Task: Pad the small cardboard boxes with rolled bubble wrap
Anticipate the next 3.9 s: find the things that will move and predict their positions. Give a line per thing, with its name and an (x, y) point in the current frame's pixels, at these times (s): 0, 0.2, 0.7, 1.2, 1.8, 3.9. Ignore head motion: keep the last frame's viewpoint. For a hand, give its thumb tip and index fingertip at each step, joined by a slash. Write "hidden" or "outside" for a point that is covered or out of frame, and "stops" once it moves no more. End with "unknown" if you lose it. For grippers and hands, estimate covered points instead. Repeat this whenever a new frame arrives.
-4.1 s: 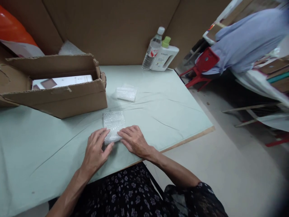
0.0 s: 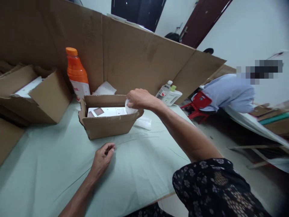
left hand: (114, 149)/(115, 146) (114, 149)/(115, 146) (115, 150)/(116, 147) (115, 151)/(116, 147) (115, 150)/(116, 147) (87, 137)/(71, 125)
right hand: (131, 104)/(129, 103) (132, 105)/(130, 106) (131, 107)/(129, 108) (129, 102)/(127, 102) (129, 112)/(127, 113) (130, 130)/(131, 118)

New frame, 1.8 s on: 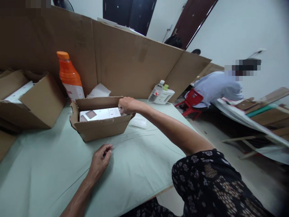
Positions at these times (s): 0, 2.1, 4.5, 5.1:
small open cardboard box with white carton: (102, 121) (102, 120) (179, 107) (179, 107)
left hand: (112, 150)/(113, 148) (83, 139)/(66, 128) (127, 162)/(124, 158) (56, 171)/(57, 162)
right hand: (124, 112)/(122, 113) (126, 129)/(126, 117) (179, 126)/(181, 123) (132, 154)/(126, 148)

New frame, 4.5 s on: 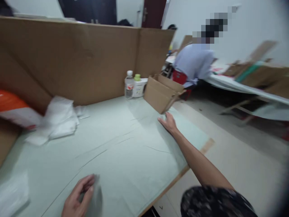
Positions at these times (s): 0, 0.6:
left hand: (93, 183)/(94, 175) outside/(1, 212)
right hand: (160, 116)/(162, 111) (105, 167)/(98, 162)

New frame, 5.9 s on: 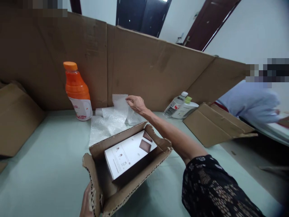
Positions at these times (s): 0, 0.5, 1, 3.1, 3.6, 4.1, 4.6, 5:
small open cardboard box with white carton: hidden hidden (125, 160) (121, 161) (121, 161) (121, 161) (126, 152) (121, 130)
bubble wrap strip: (121, 107) (121, 111) (130, 100) outside outside outside outside outside
right hand: (127, 102)/(124, 101) (129, 107)/(125, 106) (133, 91)/(131, 90) (150, 110)/(146, 106) outside/(144, 211) (155, 180)/(153, 176) (148, 154)/(145, 147) (143, 142)/(141, 132)

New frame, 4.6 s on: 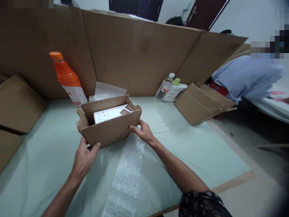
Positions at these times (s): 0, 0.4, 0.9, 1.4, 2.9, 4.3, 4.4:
small open cardboard box with white carton: (110, 122) (107, 108) stops
bubble wrap strip: (126, 178) (126, 178) (117, 182) (115, 187) (111, 167) (108, 182) (106, 187)
left hand: (99, 140)/(93, 134) (94, 129)/(86, 120) (110, 214)/(106, 186) outside/(107, 207) (108, 196)/(111, 185) (96, 189)/(85, 172) (100, 190)/(92, 172)
right hand: (129, 125)/(130, 121) (130, 118)/(129, 111) (119, 137)/(117, 135) (142, 204)/(128, 193) (121, 189)/(116, 185) (113, 186)/(108, 180) (114, 188)/(108, 182)

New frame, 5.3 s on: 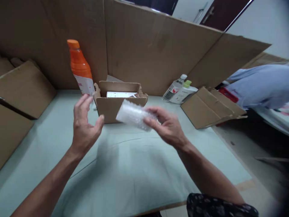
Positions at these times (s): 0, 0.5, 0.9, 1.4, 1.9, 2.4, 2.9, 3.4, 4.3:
small open cardboard box with white carton: (120, 102) (121, 103) (118, 103) (120, 102) (138, 106) (141, 132) (203, 146) (254, 150) (211, 138)
bubble wrap strip: (135, 115) (107, 92) (103, 93) (104, 95) (121, 96) (121, 120) (186, 124) hidden hidden
left hand: (103, 116)/(95, 98) (101, 105)/(101, 102) (101, 105)/(100, 97) (104, 111)/(96, 98) (122, 116)/(118, 106) (120, 140)/(113, 130) (155, 150)/(147, 132) (142, 157)/(138, 149) (97, 148)/(102, 143)
right hand: (144, 117)/(142, 111) (105, 89)/(107, 90) (103, 93)/(103, 94) (148, 94)/(145, 93) (153, 115)/(153, 108) (162, 158)/(168, 121) (220, 168)/(240, 151) (258, 164)/outside (137, 144)/(135, 137)

